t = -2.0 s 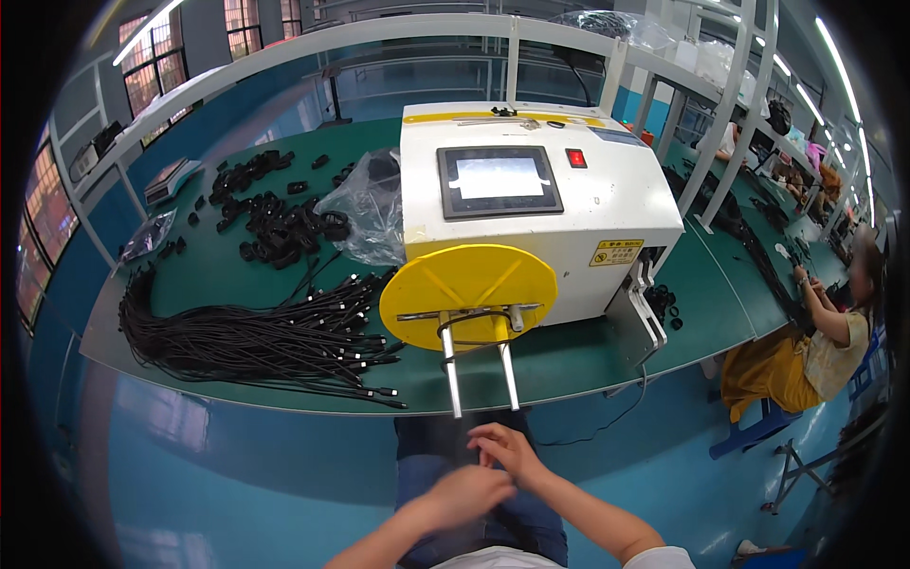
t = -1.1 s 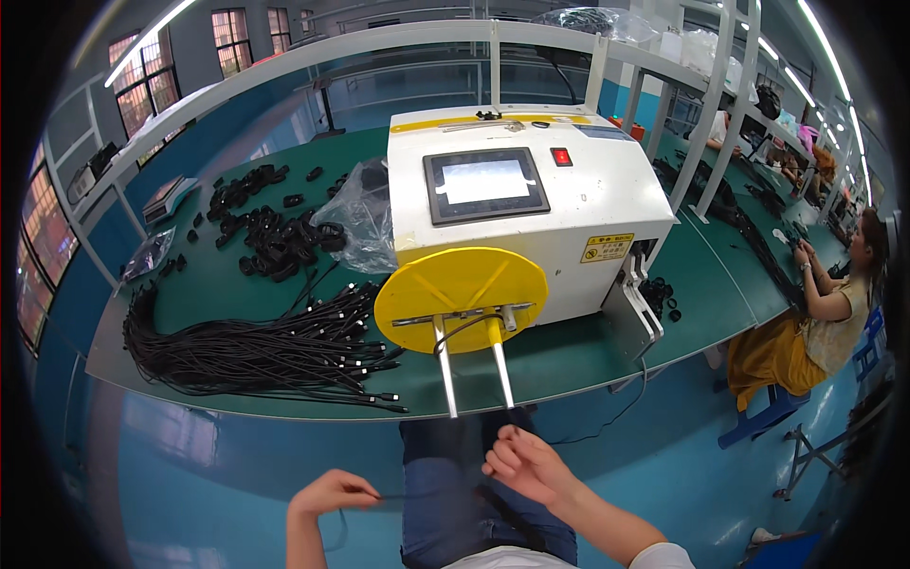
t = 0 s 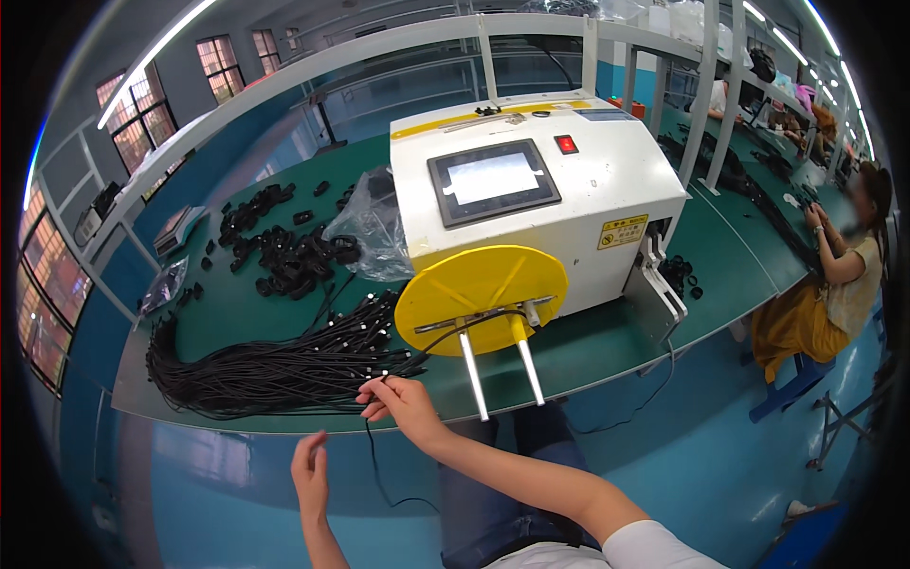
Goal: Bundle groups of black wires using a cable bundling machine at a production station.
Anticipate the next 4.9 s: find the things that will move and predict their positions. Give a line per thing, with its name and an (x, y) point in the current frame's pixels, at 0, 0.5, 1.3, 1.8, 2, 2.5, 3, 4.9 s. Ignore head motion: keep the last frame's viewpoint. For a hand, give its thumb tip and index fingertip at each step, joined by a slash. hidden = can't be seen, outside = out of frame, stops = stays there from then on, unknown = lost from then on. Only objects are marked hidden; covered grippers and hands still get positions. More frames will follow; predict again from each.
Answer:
black cable: (391, 377) (392, 384) (455, 382) (498, 376) (497, 370) (501, 379) (502, 383) (509, 360)
left hand: (324, 451)/(324, 437) (353, 409)/(361, 412) (384, 413)/(389, 411) (427, 430)/(432, 414) (448, 421)/(457, 397) (462, 417)/(464, 405) (471, 415)/(472, 404) (490, 393)/(489, 338)
right hand: (373, 382)/(361, 390) (414, 425)/(404, 411) (475, 454)/(465, 445) (498, 452)/(487, 442) unknown

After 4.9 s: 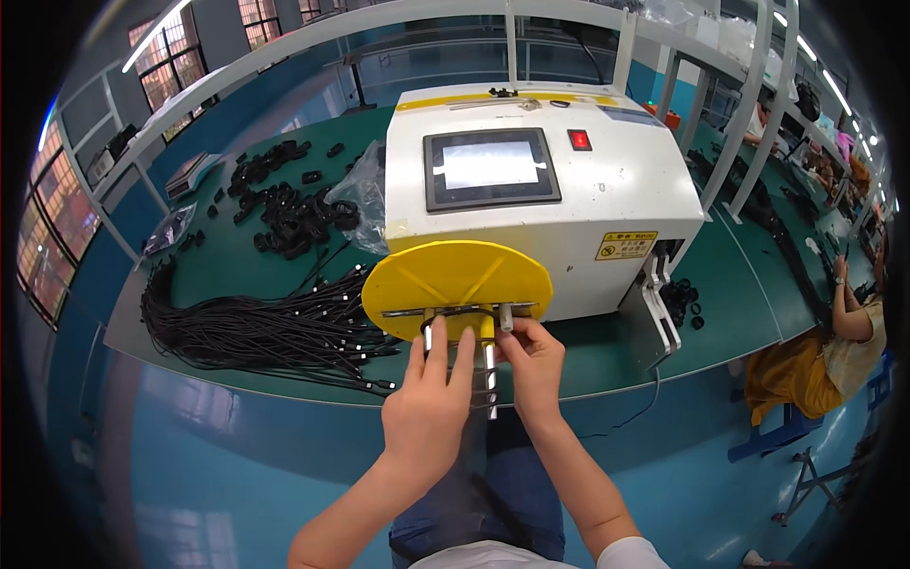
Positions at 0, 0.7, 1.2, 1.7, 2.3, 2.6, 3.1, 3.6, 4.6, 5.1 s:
black cable: (481, 361) (477, 375) (485, 389) (470, 458) (456, 466) (458, 465) (461, 454) (473, 458) (471, 451) (469, 440)
left hand: (453, 392)/(460, 336) (460, 408)/(460, 335) (453, 421)/(466, 371) (482, 479)/(479, 445) (470, 489)/(486, 459) (473, 488)/(472, 444) (466, 471)/(450, 418) (454, 462)/(460, 410) (453, 456)/(456, 410) (450, 448)/(462, 413)
right hand: (497, 335)/(495, 326) (488, 360)/(489, 347) (488, 400)/(490, 379) (491, 470)/(487, 460) (470, 473)/(467, 466) (474, 467)/(464, 438) (485, 455)/(461, 416) (495, 456)/(471, 433) (485, 447)/(465, 427) (484, 435)/(469, 406)

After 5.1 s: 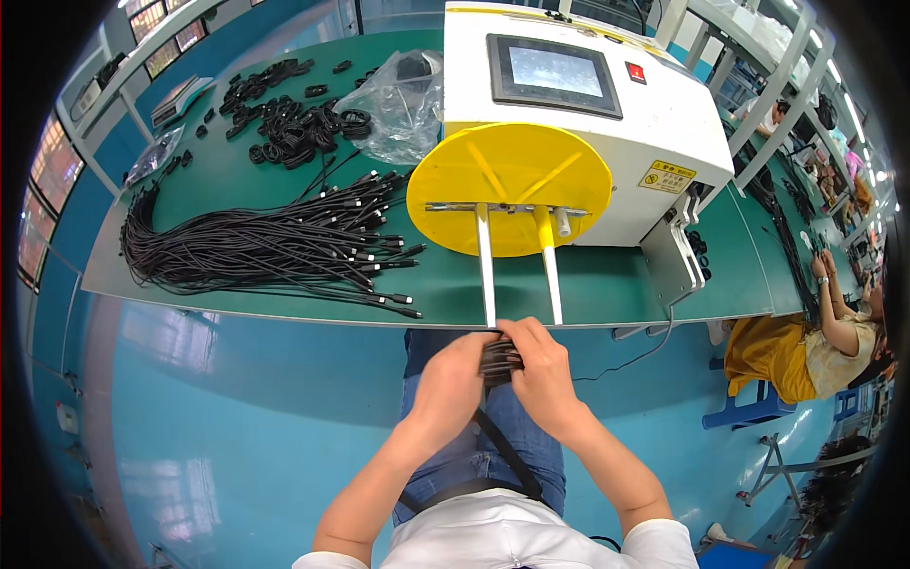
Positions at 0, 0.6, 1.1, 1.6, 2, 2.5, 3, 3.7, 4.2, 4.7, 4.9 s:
black cable: (499, 361) (495, 367) (492, 372) (497, 392) (502, 388) (517, 385) (530, 376) (575, 384) (540, 371) (503, 369) (515, 374)
small black band: hidden hidden hidden hidden hidden hidden (698, 261) (608, 360) (560, 359) (503, 377) (510, 371)
left hand: (476, 371)/(492, 331) (498, 371)/(504, 311) (515, 389)/(507, 343) (505, 393)/(526, 382) (500, 374)/(527, 369) (531, 379)/(531, 373) (543, 380)/(541, 371) (590, 407)/(603, 384) (546, 384)/(550, 353) (519, 384)/(517, 354) (526, 390)/(524, 351)
right hand: (513, 356)/(502, 322) (502, 357)/(505, 348) (506, 375)/(497, 369) (501, 379)/(501, 386) (504, 371)/(499, 375) (712, 304)/(712, 296) (698, 261)/(701, 259) (613, 367)/(613, 367) (579, 368)/(569, 370) (520, 398)/(516, 382) (525, 388)/(531, 379)

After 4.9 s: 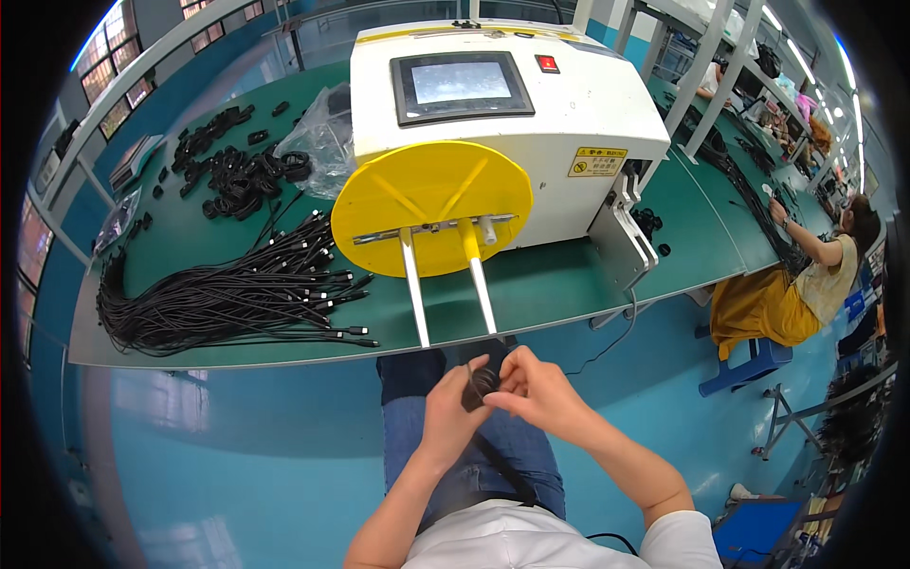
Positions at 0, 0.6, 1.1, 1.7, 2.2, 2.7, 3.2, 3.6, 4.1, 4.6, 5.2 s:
black cable: (479, 385) (489, 374) (485, 375) (489, 365) (485, 410) (470, 421) (466, 412) (471, 405) (480, 404) (479, 379) (462, 393)
small black band: (473, 384) (480, 376) (480, 371) (480, 367) hidden hidden hidden hidden hidden hidden hidden
left hand: (494, 399)/(484, 362) (500, 394)/(486, 355) (498, 391)/(490, 370) (484, 388)/(496, 367) (474, 414)/(482, 384) (459, 406)/(469, 385) (446, 395)/(452, 380) (445, 395)/(456, 377) (449, 394)/(467, 363) (448, 380)/(450, 369) (456, 396)/(462, 390)
right hand: (491, 398)/(496, 388) (497, 387)/(493, 380) (497, 388)/(500, 387) (492, 384)/(490, 382) (493, 428)/(492, 418) (473, 444)/(475, 420) (476, 440)/(464, 420) (477, 423)/(473, 418) (477, 414)/(471, 413) (483, 408)/(479, 390) (469, 423)/(460, 404)

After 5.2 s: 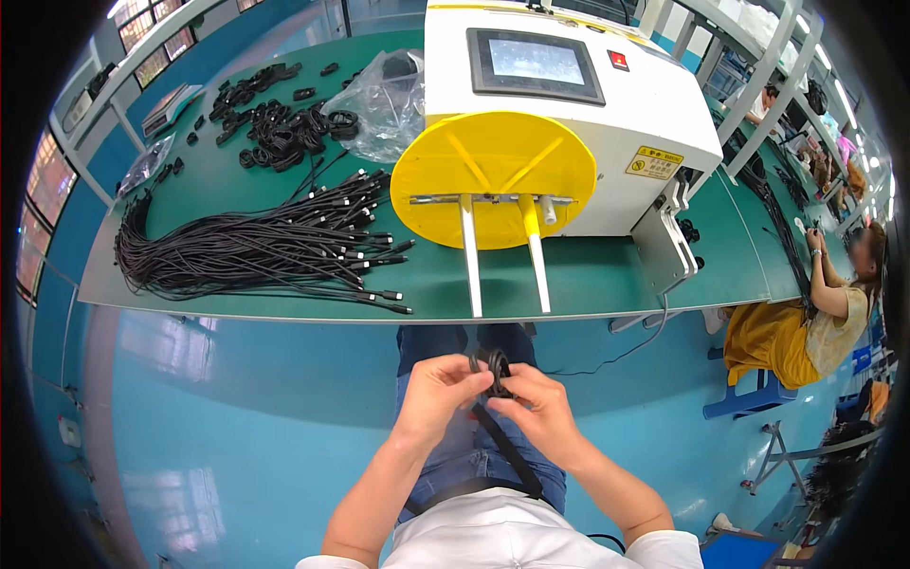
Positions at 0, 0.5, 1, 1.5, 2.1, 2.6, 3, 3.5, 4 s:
black cable: (493, 374) (493, 368) (491, 360) (494, 365) (501, 370) (481, 390) (480, 365) (485, 364) (489, 381)
left hand: (488, 376)/(493, 371) (482, 365)/(489, 369) (475, 350)/(486, 354) (472, 354)/(485, 356) (506, 391)/(492, 362) (499, 403)/(492, 383) (479, 382)/(474, 343) (464, 378)/(463, 346) (464, 373)/(463, 377)
right hand: (496, 405)/(490, 385) (501, 395)/(492, 375) (527, 368)/(519, 340) (511, 370)/(498, 350) (508, 376)/(496, 345) (492, 401)/(488, 373) (500, 374)/(498, 352) (507, 368)/(496, 351) (494, 385)/(485, 387)

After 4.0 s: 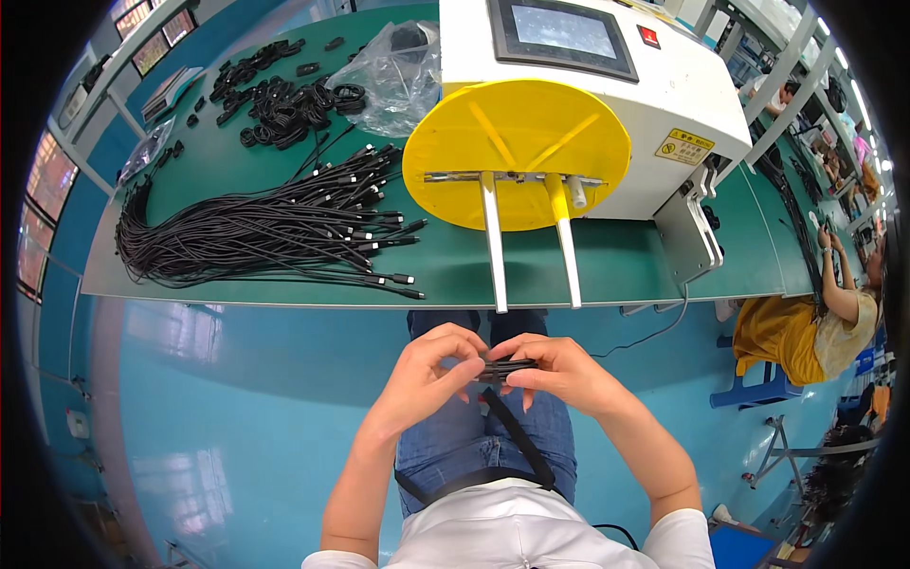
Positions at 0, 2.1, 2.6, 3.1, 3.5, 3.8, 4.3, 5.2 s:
black cable: (505, 370) (502, 348) (498, 351) (493, 356) (503, 348) (510, 349) (504, 343) (485, 343)
left hand: (478, 361)/(477, 365) (497, 392)/(494, 380) (486, 380)/(475, 366) (482, 373)/(473, 373) (480, 366)/(472, 364) (482, 376)/(471, 369) (476, 377)/(465, 361) (465, 375)/(451, 340)
right hand: (510, 374)/(500, 376) (503, 352)/(499, 353) (517, 337)/(505, 345) (520, 343)/(508, 350) (528, 339)/(515, 345) (527, 341)/(520, 343) (513, 345)/(508, 339) (484, 367)/(474, 346)

